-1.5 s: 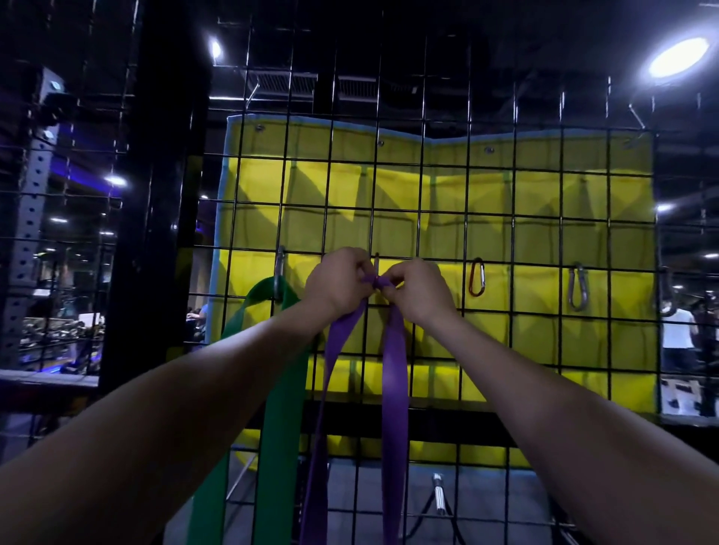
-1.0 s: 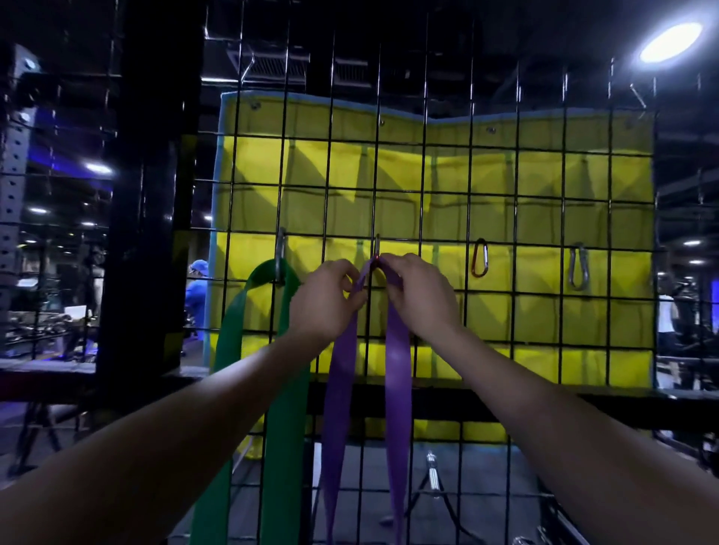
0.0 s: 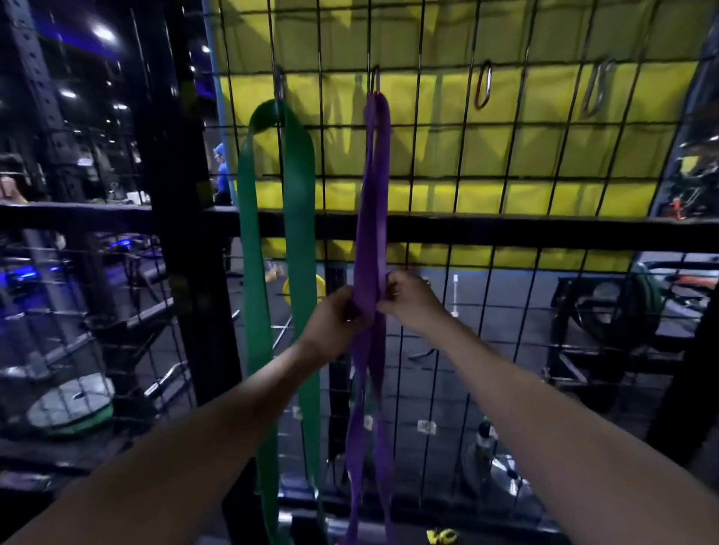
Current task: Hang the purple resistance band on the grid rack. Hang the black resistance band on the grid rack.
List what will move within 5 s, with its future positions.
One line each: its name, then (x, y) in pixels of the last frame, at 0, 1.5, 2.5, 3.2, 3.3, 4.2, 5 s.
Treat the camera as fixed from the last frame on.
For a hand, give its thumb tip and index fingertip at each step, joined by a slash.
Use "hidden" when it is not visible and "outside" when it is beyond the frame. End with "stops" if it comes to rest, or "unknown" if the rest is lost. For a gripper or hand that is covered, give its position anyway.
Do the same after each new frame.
purple resistance band: (368, 309) outside outside (383, 187) stops
left hand: (367, 321)/(368, 304) (249, 539)/(248, 539) outside outside outside outside outside
right hand: (376, 310)/(373, 295) outside outside outside outside outside outside

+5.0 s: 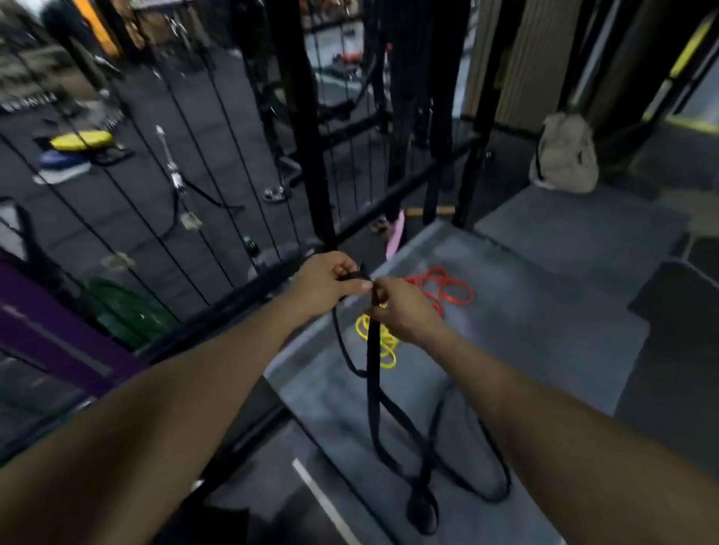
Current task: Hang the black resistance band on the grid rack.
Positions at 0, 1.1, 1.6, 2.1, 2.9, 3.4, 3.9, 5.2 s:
black resistance band: (382, 405) outside outside outside outside outside outside outside
left hand: (369, 290)/(358, 281) outside unknown
right hand: (368, 308)/(373, 297) outside unknown

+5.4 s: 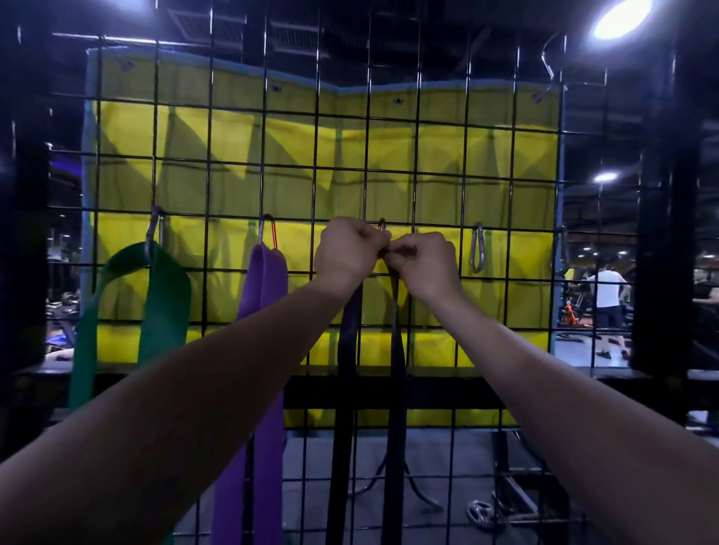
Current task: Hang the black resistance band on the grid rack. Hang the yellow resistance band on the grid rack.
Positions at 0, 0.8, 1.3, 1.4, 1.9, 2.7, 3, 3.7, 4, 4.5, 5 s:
black resistance band: (398, 388) (408, 381) (402, 419) (401, 433) (408, 462) (380, 369) stops
left hand: (388, 228)/(386, 238) (385, 237)/(376, 242) (368, 324)/(357, 281) (368, 342)/(357, 296) (367, 374)/(354, 319) outside outside outside outside outside outside
right hand: (389, 251)/(384, 242) (400, 256)/(398, 253) (391, 319)/(400, 281) (392, 336)/(401, 295) (401, 378)/(410, 329) outside outside outside outside outside outside

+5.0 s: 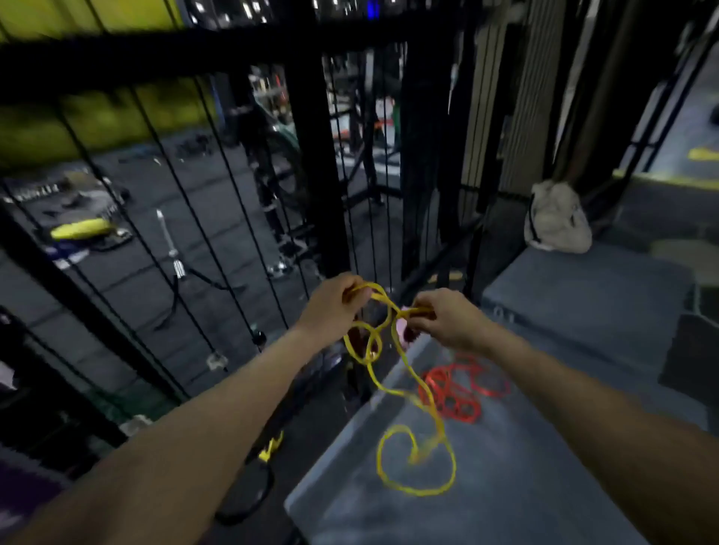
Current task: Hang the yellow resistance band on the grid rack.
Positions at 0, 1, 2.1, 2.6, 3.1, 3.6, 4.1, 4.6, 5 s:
yellow resistance band: (407, 388) (337, 251) (181, 82) (94, 32) (69, 18) (55, 21) (69, 22) (69, 28) (64, 49)
left hand: (369, 288)/(365, 296) outside outside outside outside outside outside outside outside
right hand: (406, 319)/(415, 322) (368, 102)/(335, 80) outside outside outside outside outside outside outside

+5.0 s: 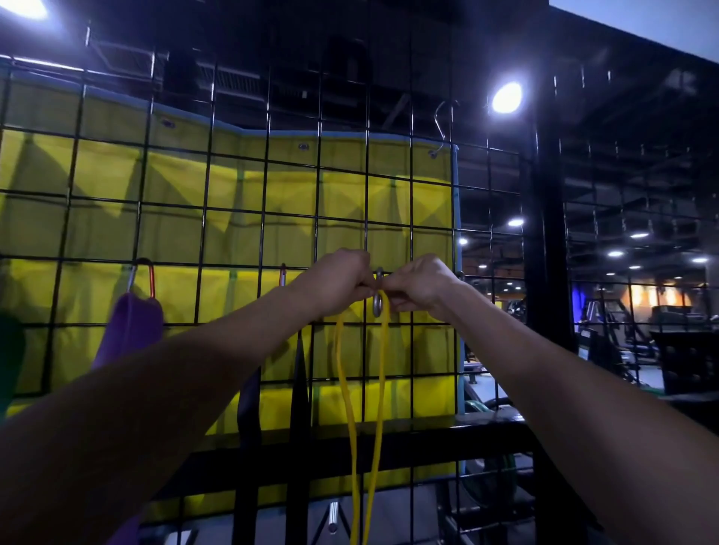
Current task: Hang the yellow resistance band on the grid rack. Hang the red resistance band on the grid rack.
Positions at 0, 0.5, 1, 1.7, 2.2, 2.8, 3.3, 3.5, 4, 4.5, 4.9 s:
yellow resistance band: (381, 410) (393, 417) (395, 430) (390, 464) (421, 536) outside (398, 483) stops
left hand: (377, 289)/(379, 287) (372, 308)/(374, 302) (376, 314)/(379, 304) (372, 369)/(374, 328) (380, 427)/(377, 401) outside/(426, 513) outside outside outside outside outside
right hand: (374, 283)/(381, 293) (375, 283)/(381, 291) (378, 288)/(381, 288) (390, 345)/(398, 324) (422, 414)/(407, 380) outside/(464, 537) outside outside outside outside outside

